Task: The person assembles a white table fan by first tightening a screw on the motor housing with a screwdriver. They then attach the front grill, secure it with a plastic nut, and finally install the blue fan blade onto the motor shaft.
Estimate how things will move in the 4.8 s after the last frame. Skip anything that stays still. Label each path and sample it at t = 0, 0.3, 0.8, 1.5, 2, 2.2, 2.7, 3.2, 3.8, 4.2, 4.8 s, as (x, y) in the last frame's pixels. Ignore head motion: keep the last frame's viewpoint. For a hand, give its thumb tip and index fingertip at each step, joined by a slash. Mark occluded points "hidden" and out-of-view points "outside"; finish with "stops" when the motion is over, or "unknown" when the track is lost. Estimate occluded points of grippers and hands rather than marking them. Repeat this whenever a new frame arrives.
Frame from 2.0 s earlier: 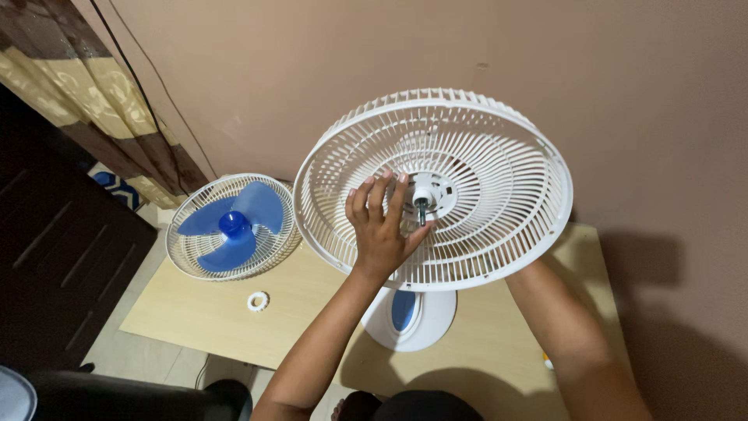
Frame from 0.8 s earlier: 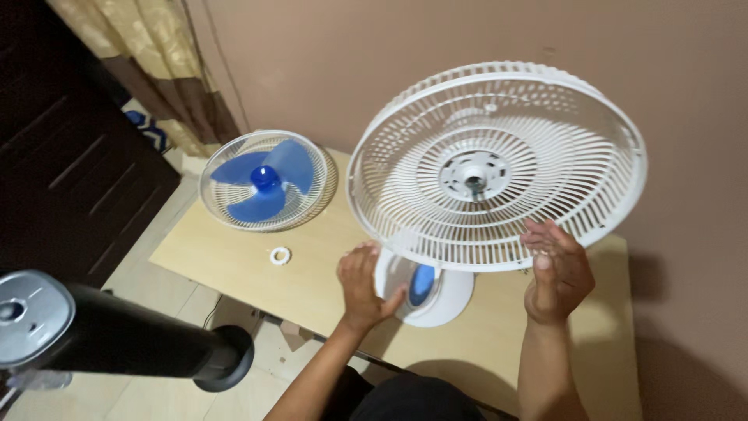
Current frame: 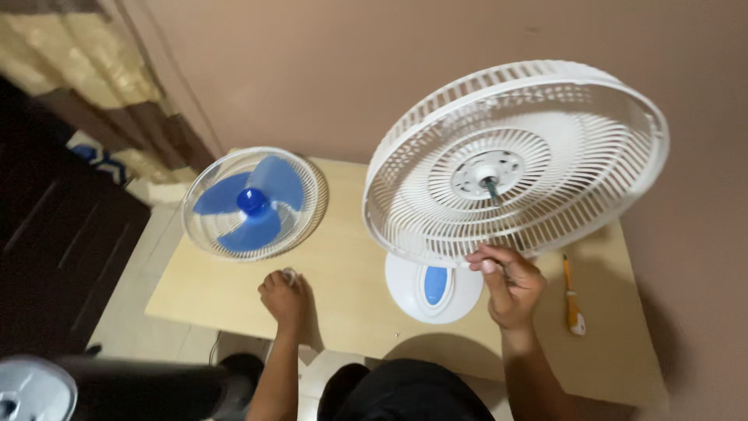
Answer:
white plastic ring nut: (289, 277) (336, 284) (464, 263) (483, 189) (483, 184) stops
left hand: (300, 279)/(282, 275) (346, 293)/(320, 276) (452, 290)/(427, 266) (388, 231)/(332, 197) (394, 231)/(347, 193) (394, 232)/(333, 205) (459, 250)/(452, 202) (465, 210)/(470, 175) (468, 204)/(477, 170) (470, 202)/(485, 166) (463, 201)/(476, 168)
right hand: (486, 262)/(482, 247) (445, 287)/(450, 264) (448, 273)/(473, 241) (468, 197)/(495, 178) (460, 191)/(498, 175) (458, 194)/(500, 181) (462, 188)/(495, 187) (471, 196)/(496, 171) (473, 198)/(497, 176) (470, 210)/(504, 175) (462, 207)/(502, 176)

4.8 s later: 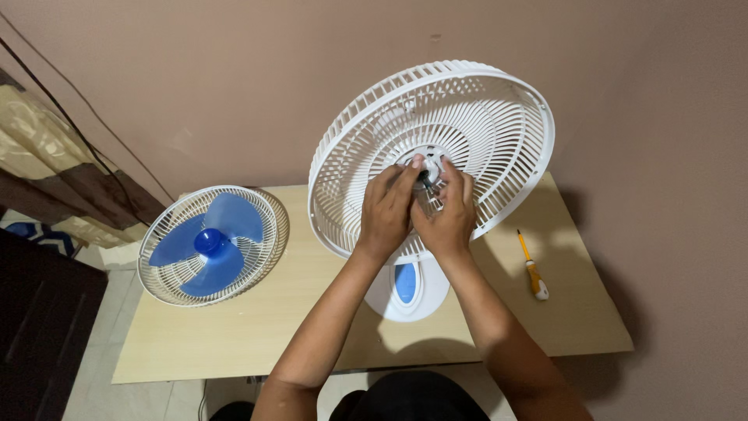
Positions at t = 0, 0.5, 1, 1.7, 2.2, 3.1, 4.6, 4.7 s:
left hand: (413, 193)/(416, 161) (415, 191)/(408, 167) (418, 193)/(405, 167) (417, 194)/(409, 167) (415, 193)/(410, 166) (335, 226)/(298, 204) (337, 228)/(323, 207) (336, 228)/(322, 206)
right hand: (415, 199)/(443, 163) (415, 188)/(442, 174) (411, 180)/(438, 169) (422, 190)/(427, 163) (416, 187)/(433, 164) (406, 187)/(434, 163) (429, 190)/(415, 173) (424, 192)/(419, 171)

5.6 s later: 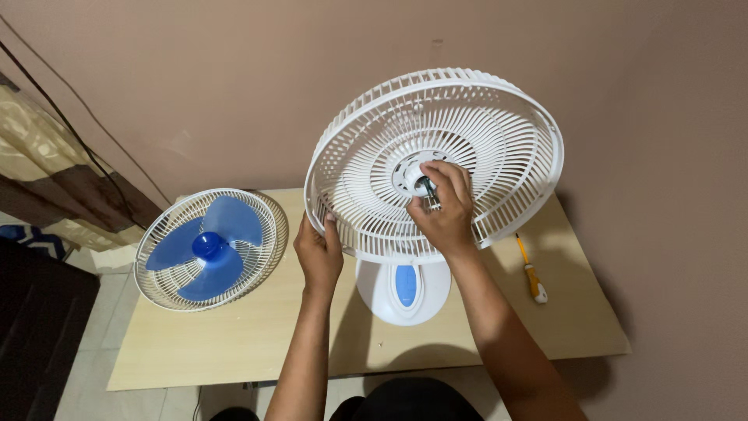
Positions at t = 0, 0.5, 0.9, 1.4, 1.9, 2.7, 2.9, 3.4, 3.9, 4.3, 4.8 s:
right hand: (419, 196)/(426, 166) (418, 190)/(430, 163) (416, 189)/(434, 162) (414, 187)/(434, 161) (413, 187)/(436, 164) (418, 192)/(434, 161) (416, 190)/(434, 161) (405, 185)/(438, 167) (409, 193)/(437, 165) (408, 201)/(437, 185) (410, 198)/(434, 197)

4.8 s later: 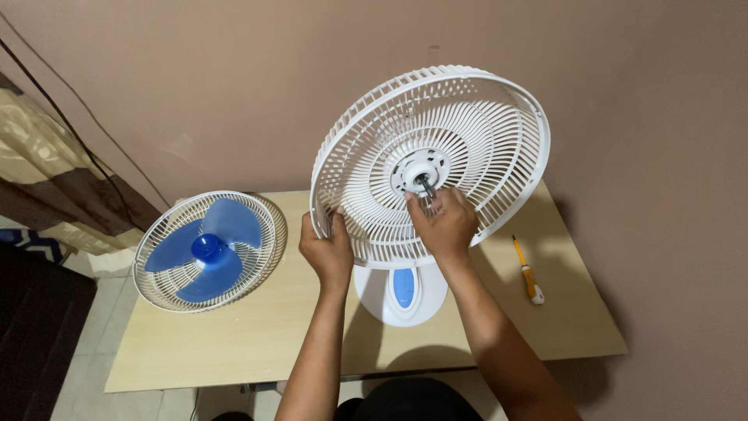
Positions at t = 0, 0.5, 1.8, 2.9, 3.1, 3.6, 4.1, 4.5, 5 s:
right hand: (407, 197)/(431, 196) (410, 199)/(436, 206) (409, 189)/(436, 174) (407, 188)/(440, 181) (407, 192)/(434, 168) (409, 187)/(430, 166) (412, 189)/(433, 171) (409, 194)/(427, 168) (411, 195)/(426, 164)

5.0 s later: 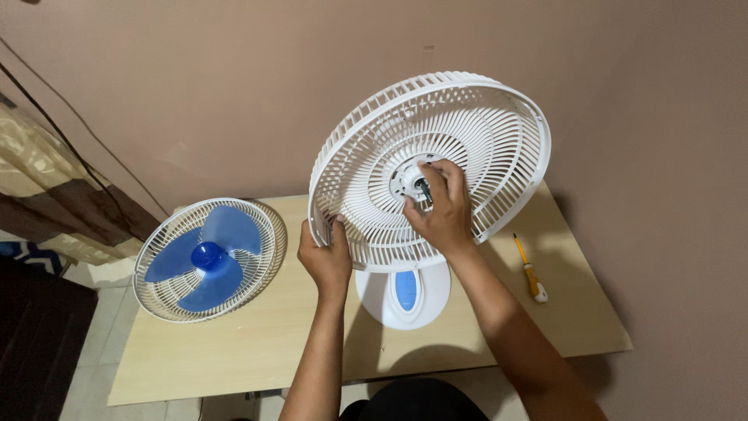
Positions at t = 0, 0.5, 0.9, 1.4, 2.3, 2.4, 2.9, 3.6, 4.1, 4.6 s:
white plastic ring nut: (416, 182) (417, 178) (418, 178) (415, 181) (418, 184) (420, 182) (421, 183) (436, 182) (437, 177) (424, 185)
left hand: (337, 218)/(328, 216) (337, 218)/(328, 215) (339, 218)/(329, 215) (342, 213)/(327, 202) (422, 213)/(418, 174) (426, 207)/(418, 169) (415, 197)/(417, 171) (420, 198)/(432, 176) (420, 196)/(428, 175) (367, 239)/(332, 228)
right hand: (411, 197)/(425, 166) (411, 187)/(432, 171) (414, 194)/(432, 167) (415, 197)/(427, 168) (424, 198)/(428, 176) (421, 199)/(430, 175) (428, 200)/(431, 176) (429, 186)/(442, 178) (422, 194)/(440, 175) (514, 196)/(559, 189)

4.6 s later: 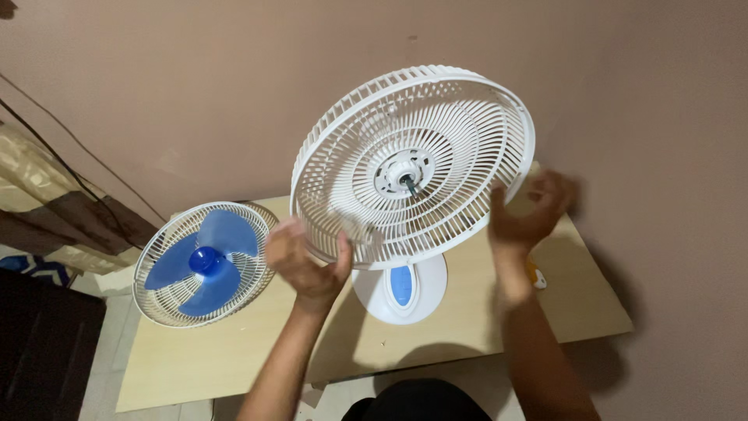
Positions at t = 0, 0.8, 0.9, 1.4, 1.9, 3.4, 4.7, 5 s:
blue three-blade fan propeller: (206, 261) (206, 261) (206, 261) (206, 261) (192, 258) (216, 303) (330, 313) (330, 313)
left hand: (343, 232)/(303, 222) (320, 233)/(316, 222) (319, 233)/(314, 221) (328, 237)/(316, 224) (235, 268)/(193, 273) (234, 307)/(196, 301) (383, 293)/(359, 273) (407, 206)/(389, 169)
right hand: (494, 183)/(538, 173) (516, 181)/(520, 176) (513, 180)/(518, 173) (509, 163)/(520, 152) (511, 198)/(525, 194) (400, 203)/(420, 167) (400, 194)/(417, 163) (402, 186)/(414, 159)

